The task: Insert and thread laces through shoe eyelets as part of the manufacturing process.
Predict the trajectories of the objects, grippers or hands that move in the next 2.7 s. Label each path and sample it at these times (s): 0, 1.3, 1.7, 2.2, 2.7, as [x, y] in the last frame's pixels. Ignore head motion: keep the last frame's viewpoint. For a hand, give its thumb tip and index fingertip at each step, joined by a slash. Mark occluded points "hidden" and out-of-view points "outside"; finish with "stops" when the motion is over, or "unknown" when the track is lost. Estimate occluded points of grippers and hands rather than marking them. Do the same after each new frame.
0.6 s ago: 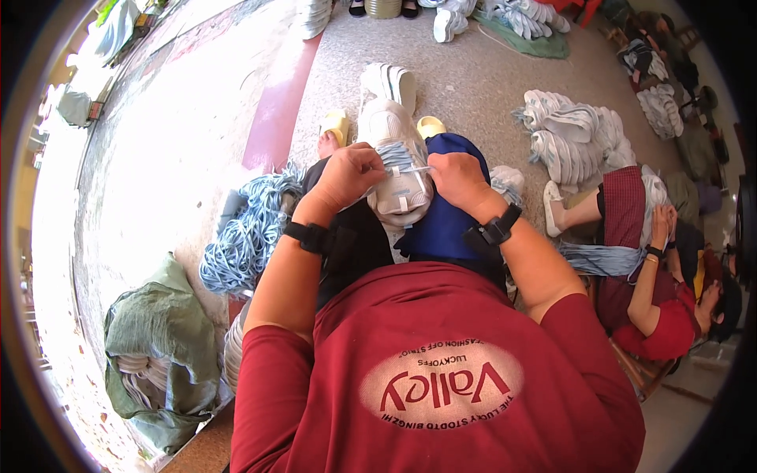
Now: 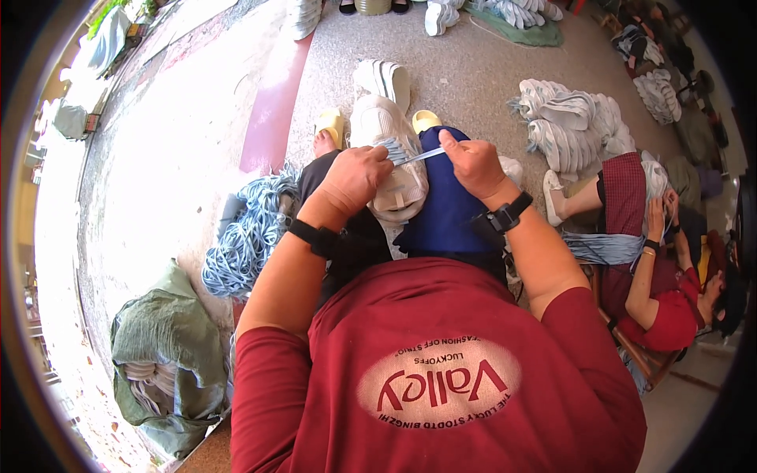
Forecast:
light blue shoelace: [405, 160] [384, 162] stops
left hand: [381, 172]/[378, 171] [257, 266]/[259, 264] [263, 309]/[263, 310] [327, 227]/[325, 231] [351, 173]/[349, 177]
right hand: [449, 146]/[442, 136] [543, 223]/[541, 226] [534, 274]/[532, 277] [454, 194]/[462, 196] [409, 159]/[420, 163]

